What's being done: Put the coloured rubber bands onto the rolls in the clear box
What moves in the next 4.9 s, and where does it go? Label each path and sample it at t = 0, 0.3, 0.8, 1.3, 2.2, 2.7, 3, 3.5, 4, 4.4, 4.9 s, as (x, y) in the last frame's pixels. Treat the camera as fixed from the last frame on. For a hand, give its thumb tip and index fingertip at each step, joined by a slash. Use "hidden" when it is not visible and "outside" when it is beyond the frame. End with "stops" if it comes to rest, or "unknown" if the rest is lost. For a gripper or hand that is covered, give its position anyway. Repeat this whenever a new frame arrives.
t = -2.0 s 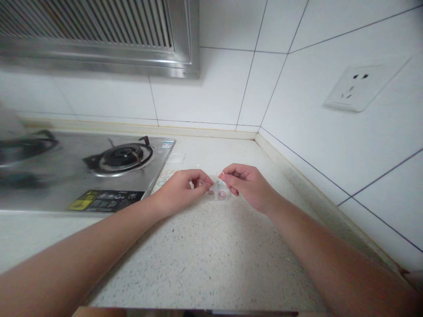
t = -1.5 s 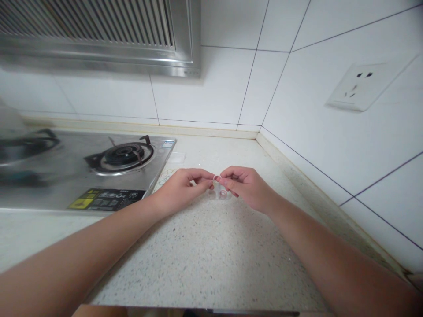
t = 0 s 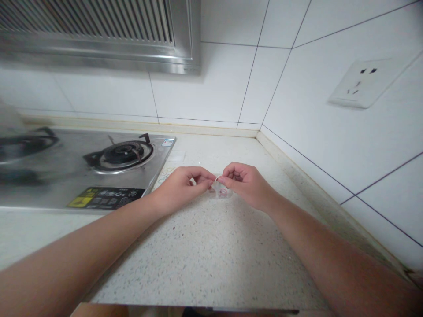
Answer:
pale whitish rubber band: (217, 179) (216, 179) (216, 181) (217, 180) (220, 179) (225, 176) (220, 175) (217, 176) (217, 178) stops

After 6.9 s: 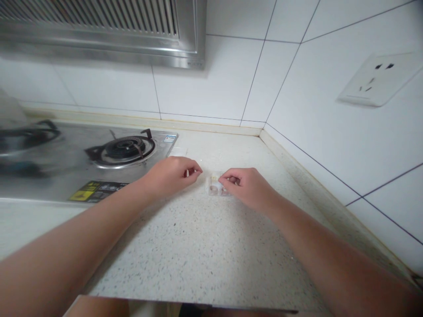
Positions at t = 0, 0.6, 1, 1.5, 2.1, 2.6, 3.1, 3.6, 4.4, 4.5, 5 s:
yellow rubber band: hidden hidden hidden hidden hidden (174, 164) (206, 175) (220, 177) stops
left hand: (198, 175)/(200, 176) (170, 153)/(171, 155) (172, 165)/(170, 166) (173, 166)/(170, 168) (172, 166)/(169, 167) (172, 164)/(170, 164) (208, 170)/(204, 176) (221, 178)/(217, 186) (216, 172)/(217, 181) (217, 172)/(217, 182) (221, 173)/(214, 179)
right hand: (220, 180)/(220, 184) (235, 173)/(231, 177) (236, 173)/(234, 177) (234, 175)/(232, 178) (233, 176)/(232, 179) (233, 176)/(232, 180) (227, 176)/(223, 178) (223, 177)/(220, 181) (222, 175)/(224, 181) stops

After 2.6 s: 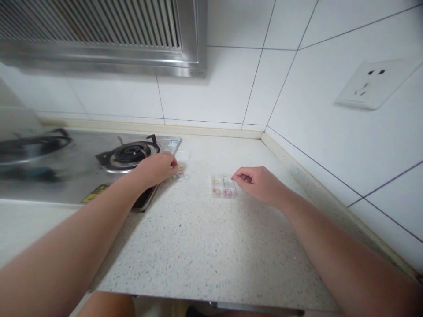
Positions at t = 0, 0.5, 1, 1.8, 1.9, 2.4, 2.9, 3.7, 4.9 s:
yellow rubber band: (178, 167) (209, 177) (222, 179) (222, 178) (223, 177) (222, 177) (222, 176) (227, 174) (233, 172)
left hand: (176, 168)/(174, 168) (211, 173)/(207, 179) (223, 180)/(219, 188) (218, 175)/(219, 184) (219, 175)/(220, 184) (223, 176)/(217, 181) (223, 175)/(218, 184) (218, 173)/(220, 183) (216, 172)/(216, 180)
right hand: (235, 179)/(234, 183) (229, 178)/(225, 181) (225, 180)/(222, 184) (224, 178)/(227, 183) (224, 177)/(228, 183) (223, 179)/(227, 181) (223, 178)/(225, 183) (227, 173)/(226, 179) (234, 168)/(232, 175)

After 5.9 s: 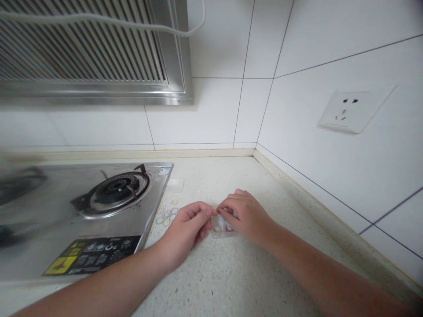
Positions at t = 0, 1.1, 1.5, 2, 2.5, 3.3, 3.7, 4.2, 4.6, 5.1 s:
pinkish purple rubber band: hidden hidden hidden hidden hidden (216, 215) (219, 211) (230, 205) (230, 205) (226, 203)
left hand: (214, 209)/(214, 217) (174, 202)/(175, 204) (175, 206)/(175, 208) (175, 207)/(171, 208) (192, 207)/(191, 207) (212, 212)/(213, 215) (212, 213)/(213, 211) (211, 217)/(214, 217) (211, 220)/(214, 218) (210, 221)/(214, 220)
right hand: (219, 211)/(221, 214) (235, 194)/(230, 199) (235, 195)/(230, 200) (233, 197)/(229, 202) (231, 199)/(227, 204) (219, 217)/(221, 220) (224, 207)/(223, 211) (227, 203)/(224, 210) (228, 205)/(226, 211) (229, 203)/(230, 208)

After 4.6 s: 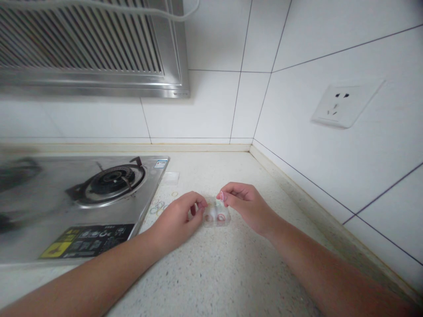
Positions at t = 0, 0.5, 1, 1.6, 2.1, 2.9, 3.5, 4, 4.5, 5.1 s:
pinkish purple rubber band: (221, 195) (218, 194) (224, 193) (219, 193) (216, 194) (221, 192) (232, 178) (233, 186) (220, 215) hidden
right hand: (219, 195)/(217, 201) (220, 193)/(221, 199) (220, 194)/(218, 199) (220, 194)/(220, 199) (221, 197)/(220, 196) (229, 197)/(227, 195) (234, 178)/(230, 183) (229, 183)/(227, 189) (223, 213)/(224, 215) (224, 212)/(228, 215)

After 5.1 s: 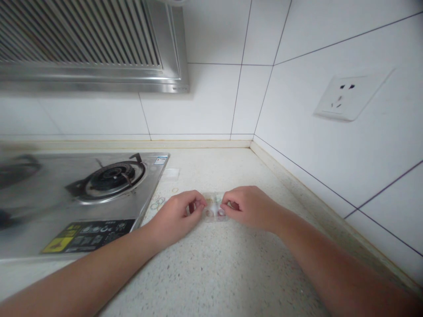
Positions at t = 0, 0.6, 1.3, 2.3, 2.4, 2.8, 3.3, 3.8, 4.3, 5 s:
pale green rubber band: hidden hidden hidden hidden hidden (192, 212) (205, 201) (210, 199) (222, 196) (228, 195)
left hand: (201, 208)/(206, 209) (203, 213)/(207, 213) (159, 188)/(161, 190) (158, 198)/(158, 200) (159, 199)/(160, 200) (188, 212)/(190, 213) (205, 199)/(203, 201) (207, 201)/(205, 203) (203, 206)/(205, 205) (202, 209)/(205, 209)
right hand: (225, 208)/(228, 210) (225, 197)/(226, 202) (226, 195)/(228, 202) (225, 196)/(228, 202) (226, 196)/(228, 202) (224, 197)/(226, 203) (214, 203)/(214, 210) (211, 202)/(214, 203) (216, 195)/(218, 198) (222, 194)/(221, 198)

